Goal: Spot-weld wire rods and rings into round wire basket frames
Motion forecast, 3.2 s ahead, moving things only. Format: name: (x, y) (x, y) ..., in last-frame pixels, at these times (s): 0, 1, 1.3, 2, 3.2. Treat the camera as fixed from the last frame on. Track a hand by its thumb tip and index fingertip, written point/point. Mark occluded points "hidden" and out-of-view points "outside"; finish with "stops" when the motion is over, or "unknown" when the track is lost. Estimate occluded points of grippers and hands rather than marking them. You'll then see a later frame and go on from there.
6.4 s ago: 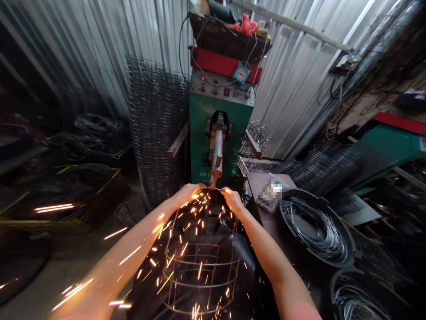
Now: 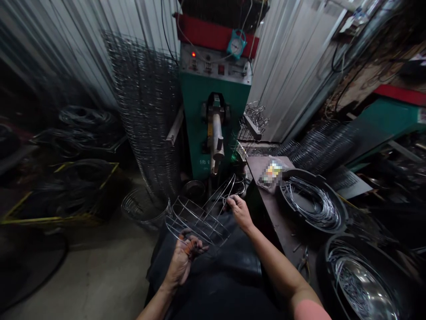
round wire basket frame with handle: (198, 222) (198, 206) (196, 200) (197, 201) (213, 221)
short wire piece: (226, 199) (220, 180) (218, 175) hidden hidden
left hand: (197, 240)/(190, 231) (196, 209)/(191, 208) (196, 201)/(191, 201) (197, 203)/(193, 203) (194, 272)/(210, 260)
right hand: (227, 197)/(227, 205) (221, 179)/(222, 185) (220, 174)/(221, 179) (222, 207)/(220, 209) (237, 214)/(231, 220)

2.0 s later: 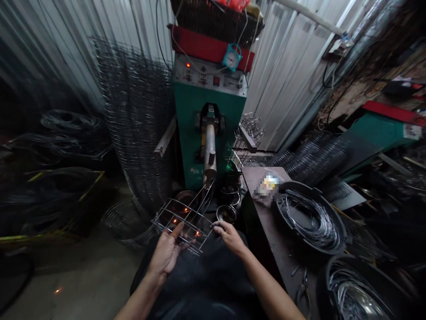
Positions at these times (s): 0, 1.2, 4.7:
round wire basket frame with handle: (185, 222) (200, 253) hidden
left hand: (185, 226)/(180, 225) (174, 319)/(194, 305) unknown
right hand: (213, 229)/(211, 231) (229, 242)/(222, 249) (343, 282)/(337, 279)

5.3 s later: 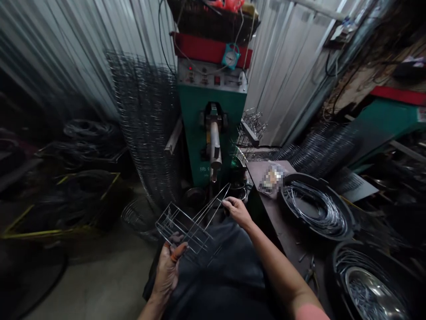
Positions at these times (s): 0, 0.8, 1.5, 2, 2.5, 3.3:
round wire basket frame with handle: (188, 231) (191, 219) (192, 217) stops
short wire piece: (222, 201) (218, 189) (219, 187) (217, 182) hidden hidden
left hand: (184, 243)/(179, 236) (185, 224)/(182, 219) (185, 219)/(182, 213) (186, 215)/(183, 212) (187, 217)/(182, 216) (182, 215)/(182, 214)
right hand: (222, 201)/(223, 207) (219, 188)/(220, 195) (220, 185)/(221, 191) (218, 183)/(220, 187) (218, 211)/(216, 209) (215, 214)/(211, 218)

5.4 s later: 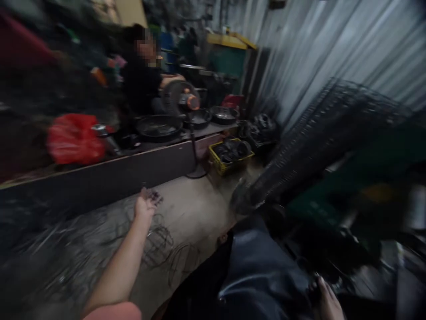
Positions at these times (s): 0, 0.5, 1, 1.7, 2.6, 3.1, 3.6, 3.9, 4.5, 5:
round wire basket frame: hidden (252, 195) (260, 191) (316, 275) outside outside (343, 314) (324, 264) (329, 251) (334, 251)
U-shaped wire rod: hidden hidden hidden hidden hidden outside hidden outside (370, 281) (368, 276)
left hand: (148, 188)/(154, 187) (254, 203)/(253, 202) (261, 190)/(256, 191) (309, 218)/(303, 213) outside outside/(338, 314) (353, 318)/(337, 309) (337, 262)/(326, 254) (341, 246)/(331, 241) (347, 244)/(335, 240)

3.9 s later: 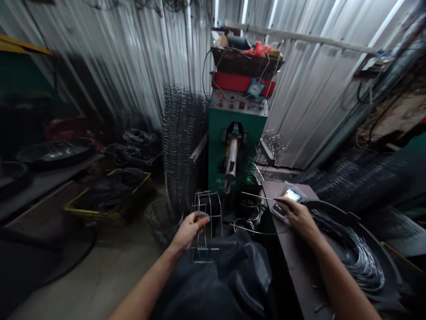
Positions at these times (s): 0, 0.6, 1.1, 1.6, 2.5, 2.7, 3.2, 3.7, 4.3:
round wire basket frame: (206, 226) (212, 211) (216, 207) (215, 207) (216, 210) (217, 210) (220, 211) (219, 210) (217, 209)
U-shaped wire rod: (266, 211) (239, 204) (239, 202) (239, 200) (242, 202) (246, 203) (248, 205) (243, 202) (237, 200)
U-shaped wire rod: hidden hidden hidden hidden hidden hidden (340, 222) (329, 228) (238, 206)
left hand: (209, 218)/(207, 217) (214, 202)/(212, 202) (217, 197)/(215, 199) (218, 195)/(215, 196) (216, 199)/(213, 196) (219, 199)/(215, 197) (222, 200)/(218, 197) unknown
right hand: (279, 203)/(274, 199) (245, 200)/(242, 201) (246, 198)/(244, 198) (246, 196)/(244, 197) (308, 225)/(310, 224) (314, 245)/(315, 244) (346, 232)/(345, 228) (338, 215)/(330, 213) (241, 204)/(239, 202)

